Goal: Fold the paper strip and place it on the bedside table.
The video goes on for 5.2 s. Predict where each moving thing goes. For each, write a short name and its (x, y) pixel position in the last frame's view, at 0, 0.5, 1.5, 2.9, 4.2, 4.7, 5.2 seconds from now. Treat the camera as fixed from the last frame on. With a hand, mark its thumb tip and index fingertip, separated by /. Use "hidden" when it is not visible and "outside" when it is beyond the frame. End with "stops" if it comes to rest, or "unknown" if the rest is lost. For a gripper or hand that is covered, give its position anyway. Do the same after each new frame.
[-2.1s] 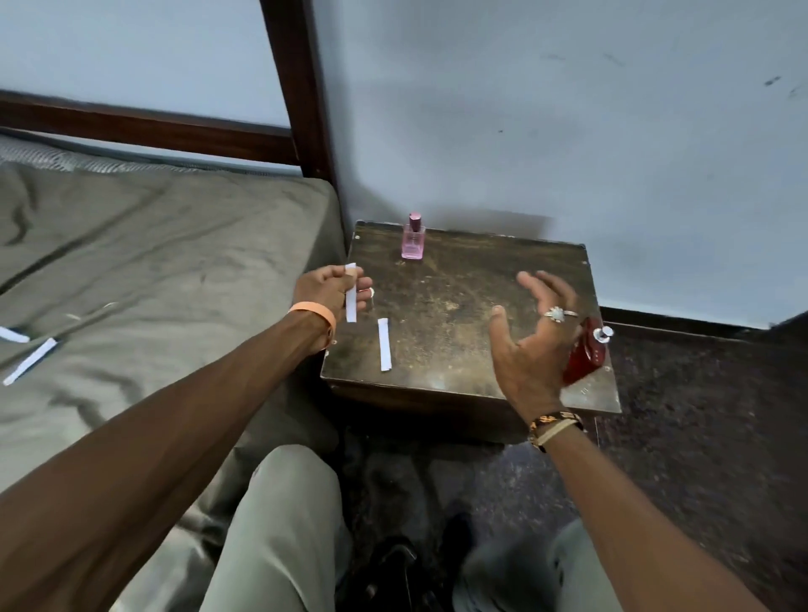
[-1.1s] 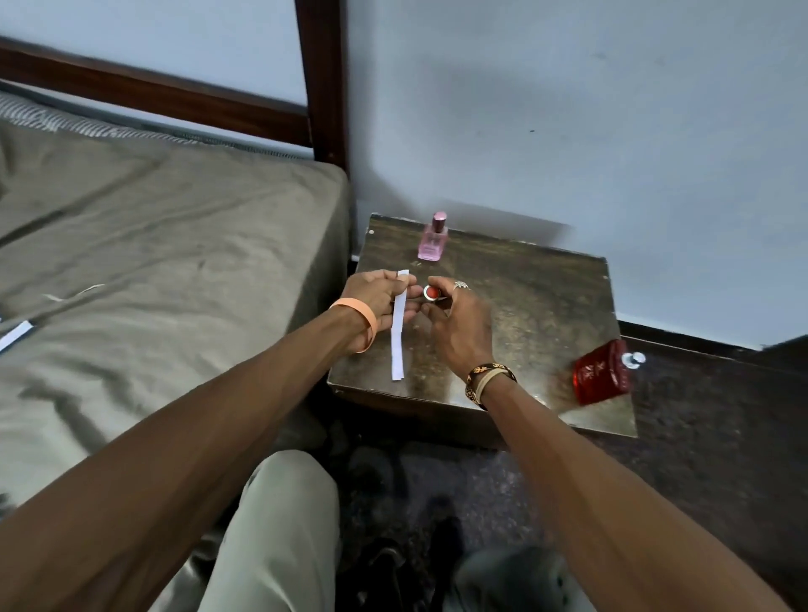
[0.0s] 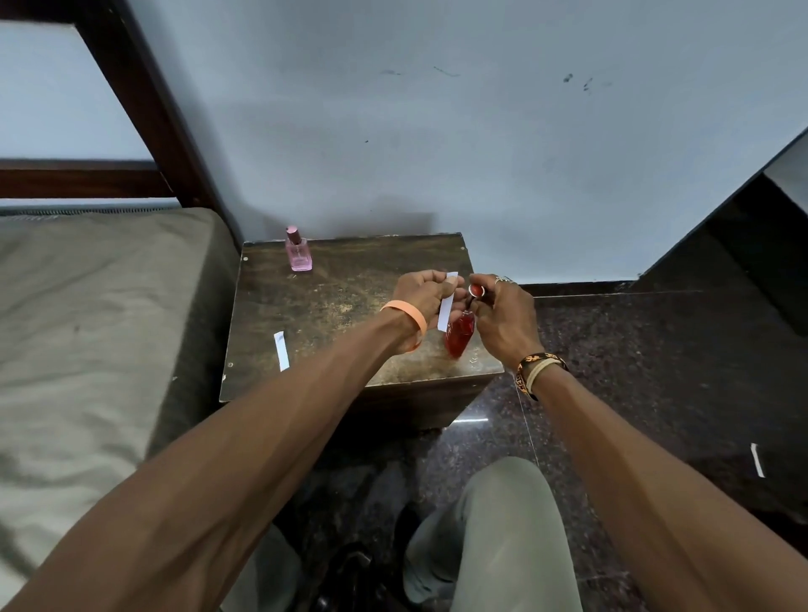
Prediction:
white paper strip: (447, 302) (447, 310) (354, 335) (354, 316) (378, 320) (390, 240) (357, 298)
left hand: (452, 287)/(461, 286) (454, 293)/(462, 294) (377, 314)/(374, 305) (319, 285)/(316, 280) (312, 292)/(311, 292) (307, 284)/(307, 282) (309, 293)/(310, 292)
right hand: (477, 305)/(472, 277) (472, 309)/(471, 284) (375, 303)/(377, 309) (392, 286)/(381, 308) (392, 307)/(392, 325) (379, 278)/(373, 294) (383, 274)/(368, 292)

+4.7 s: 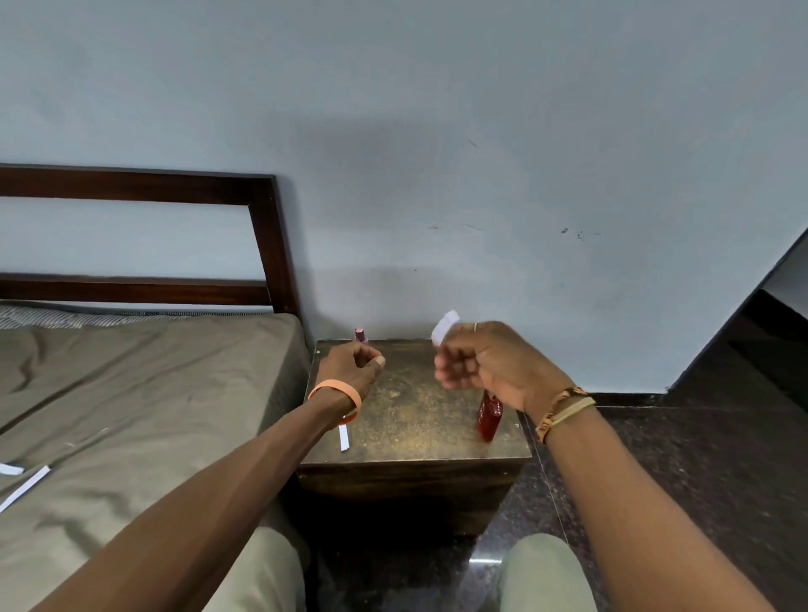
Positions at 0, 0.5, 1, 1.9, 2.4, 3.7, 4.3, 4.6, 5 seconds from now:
white paper strip: (444, 327) (423, 359) (423, 415) (446, 344) (425, 399) (458, 357) stops
left hand: (383, 359)/(382, 359) (383, 366)/(385, 364) (383, 366)/(383, 364) (383, 375)/(383, 372) (401, 373)/(399, 371) (447, 361)/(444, 355) (463, 371)/(461, 358) (464, 373)/(461, 360) (444, 373)/(444, 360)
right hand: (437, 348)/(433, 359) (441, 345)/(430, 358) (435, 388)/(436, 401) (439, 348)/(431, 354) (438, 373)/(438, 383) (461, 352)/(461, 354) (458, 357)/(461, 354) (460, 359)/(463, 354) (502, 359)/(501, 351)

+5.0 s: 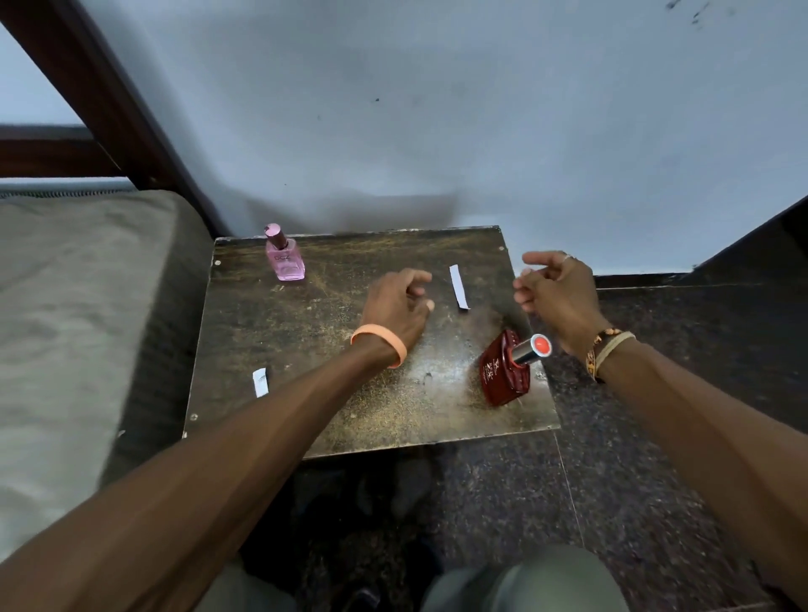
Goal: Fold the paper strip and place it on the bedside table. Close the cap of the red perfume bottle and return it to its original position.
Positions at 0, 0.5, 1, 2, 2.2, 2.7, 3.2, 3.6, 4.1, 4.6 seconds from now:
red perfume bottle: (505, 368) (503, 366) (499, 358) (462, 262) (453, 283) (452, 278) (464, 257) stops
silver perfume cap with red top: (532, 350) (531, 347) (519, 344) (473, 224) (461, 246) (461, 241) (473, 224) stops
left hand: (430, 302)/(429, 278) (485, 377)/(499, 311) (475, 363)/(500, 325) (455, 276)/(452, 235) (451, 298)/(450, 262) (450, 292)/(448, 254) (463, 272)/(460, 240) (463, 263)/(457, 234) (463, 262)/(456, 233) (442, 268)/(432, 234)
right hand: (528, 276)/(526, 260) (503, 402)/(547, 357) (496, 382)/(506, 359) (474, 271)/(476, 243) (464, 296)/(465, 261) (463, 283)/(463, 234) (481, 258)/(472, 225) (479, 252)/(474, 220) (481, 255)/(474, 222) (494, 259)/(507, 221)

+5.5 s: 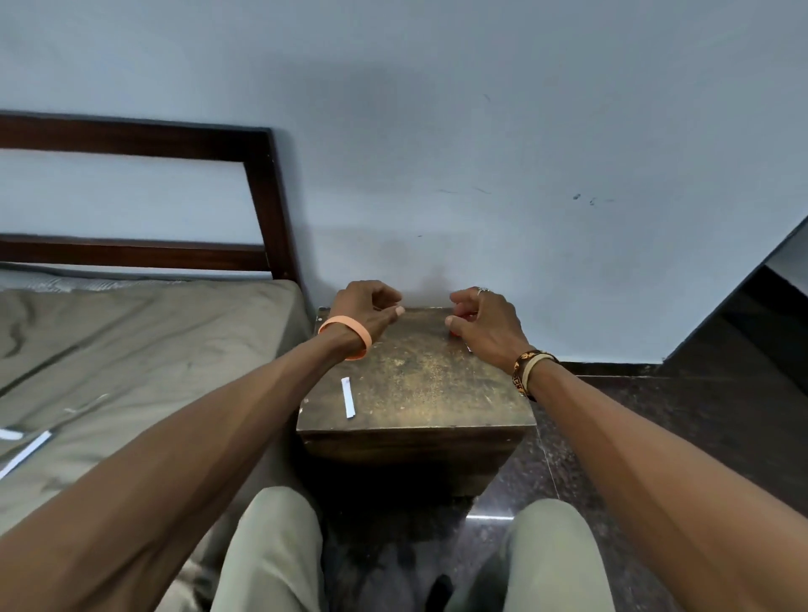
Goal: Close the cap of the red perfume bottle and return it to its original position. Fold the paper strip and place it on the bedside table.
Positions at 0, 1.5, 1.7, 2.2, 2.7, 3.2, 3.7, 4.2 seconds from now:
white paper strip: (348, 397) (348, 397) (346, 403) (348, 399) (385, 382) (438, 379) (444, 367) (444, 372)
left hand: (401, 309)/(397, 300) (345, 374)/(339, 360) (343, 385)/(344, 365) (347, 383)/(348, 380) (385, 372)/(377, 363) (424, 367)/(419, 356) (430, 365)/(427, 359) (433, 370)/(434, 360)
right hand: (447, 319)/(450, 298) (353, 391)/(349, 383) (355, 399)/(344, 394) (359, 395)/(348, 389) (388, 378)/(390, 373) (435, 381)/(436, 382) (448, 370)/(448, 364) (436, 373)/(437, 379)

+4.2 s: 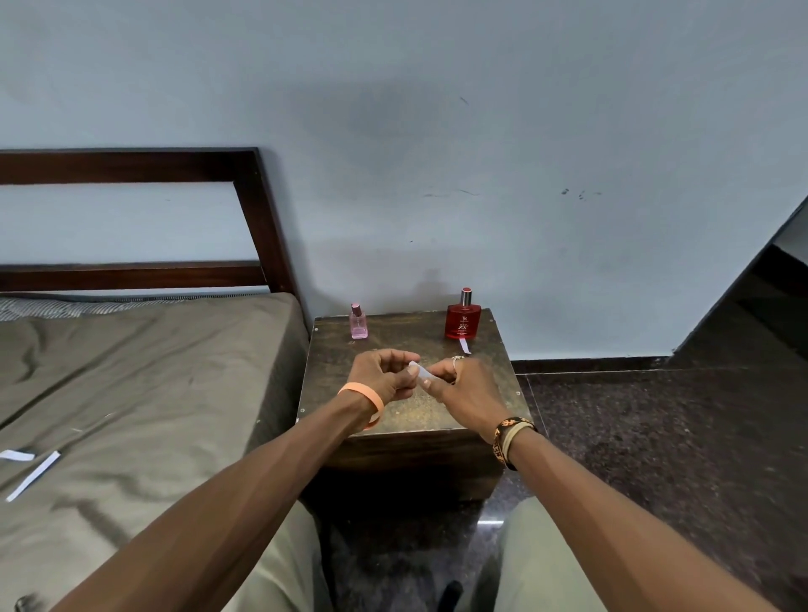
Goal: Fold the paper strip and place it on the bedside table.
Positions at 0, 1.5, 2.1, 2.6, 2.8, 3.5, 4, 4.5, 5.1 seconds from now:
white paper strip: (423, 374) hidden hidden hidden (402, 395) (384, 392) (383, 388) (405, 378) (413, 378)
white paper strip: hidden hidden hidden hidden (380, 381) (338, 403) (335, 385) stops
left hand: (417, 373)/(418, 363) (410, 378)/(411, 374) (409, 371)/(409, 372) (396, 375)/(396, 377) (372, 379)/(372, 380) (336, 390)/(337, 381) (380, 372)/(380, 382) (396, 362)/(401, 371) (395, 359)/(398, 355)
right hand: (419, 376)/(421, 381) (405, 377)/(410, 384) (406, 373)/(413, 391) (398, 374)/(399, 385) (395, 370)/(391, 372) (387, 384)/(381, 381) (380, 386)/(388, 373) (415, 390)/(413, 387) (424, 387)/(422, 373)

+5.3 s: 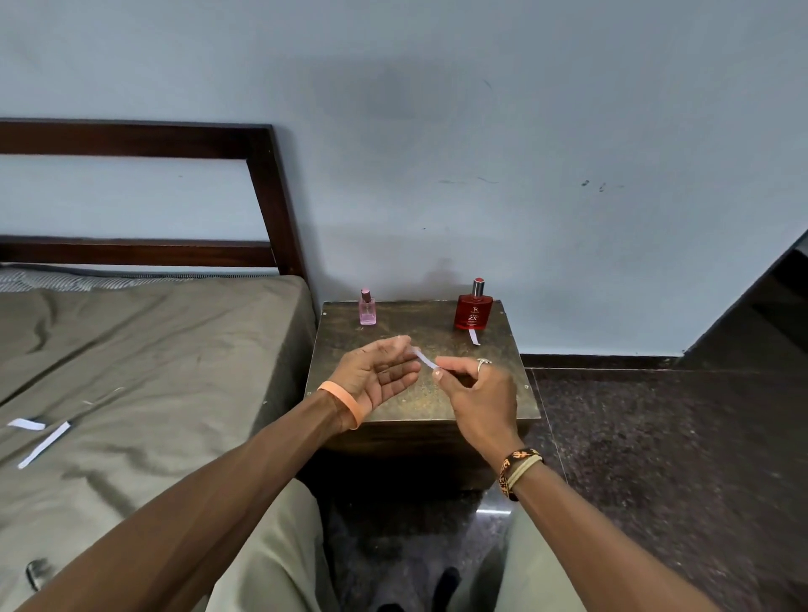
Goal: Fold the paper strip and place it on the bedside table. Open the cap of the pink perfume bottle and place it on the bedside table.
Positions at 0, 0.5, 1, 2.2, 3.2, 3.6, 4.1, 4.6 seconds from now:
white paper strip: (427, 360) (426, 354) (428, 380) (427, 389) stops
left hand: (404, 346)/(412, 342) (420, 349)/(418, 358) (417, 374)/(415, 354) (424, 372)/(422, 371) (431, 371)/(425, 366) (396, 367)/(393, 361) (347, 323)/(339, 315) (367, 317)/(364, 301)
right hand: (437, 371)/(440, 357) (438, 376)/(441, 365) (450, 389)/(443, 381) (431, 399)/(430, 396) (435, 389)/(437, 393) (430, 376)/(432, 376) (368, 342)/(376, 331) (367, 315)/(366, 298)

